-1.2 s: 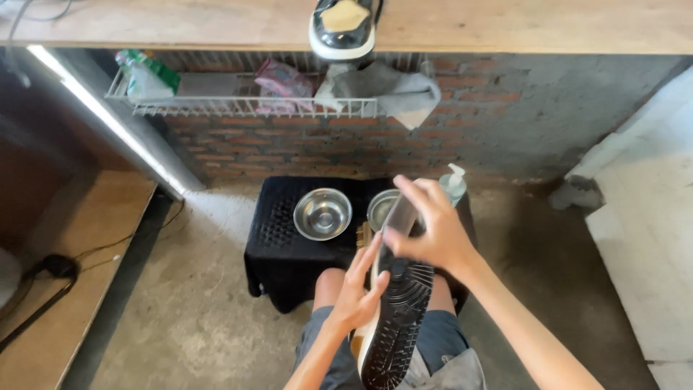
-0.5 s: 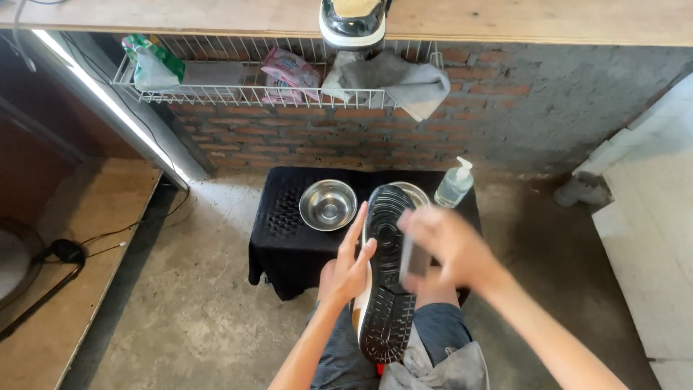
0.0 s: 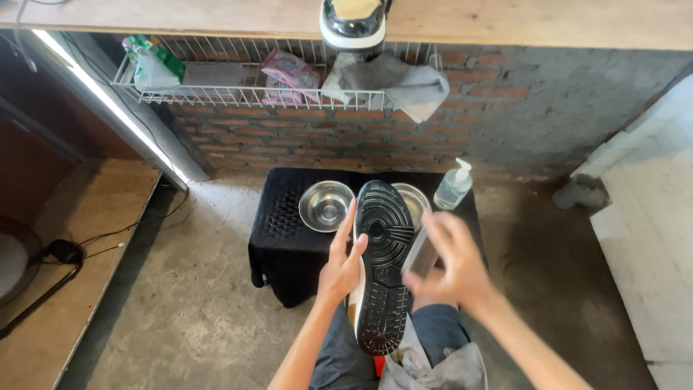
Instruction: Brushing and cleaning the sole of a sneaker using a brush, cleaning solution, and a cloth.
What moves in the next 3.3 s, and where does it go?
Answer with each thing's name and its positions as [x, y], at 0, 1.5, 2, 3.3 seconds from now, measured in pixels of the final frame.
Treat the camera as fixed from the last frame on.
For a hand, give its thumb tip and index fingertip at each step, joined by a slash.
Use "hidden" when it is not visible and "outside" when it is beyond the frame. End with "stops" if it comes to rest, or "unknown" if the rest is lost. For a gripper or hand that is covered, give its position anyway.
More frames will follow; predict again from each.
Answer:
sneaker with black sole: [382, 269] [382, 256] [390, 270] [383, 254]
scrubbing brush: [421, 253] [393, 325] [409, 259] [387, 307]
left hand: [365, 232]/[354, 200] [361, 220]/[350, 193] [382, 237]/[372, 204] [364, 227]/[353, 199]
right hand: [399, 287]/[413, 227] [383, 345]/[377, 287] [392, 295]/[402, 234] [382, 326]/[380, 264]

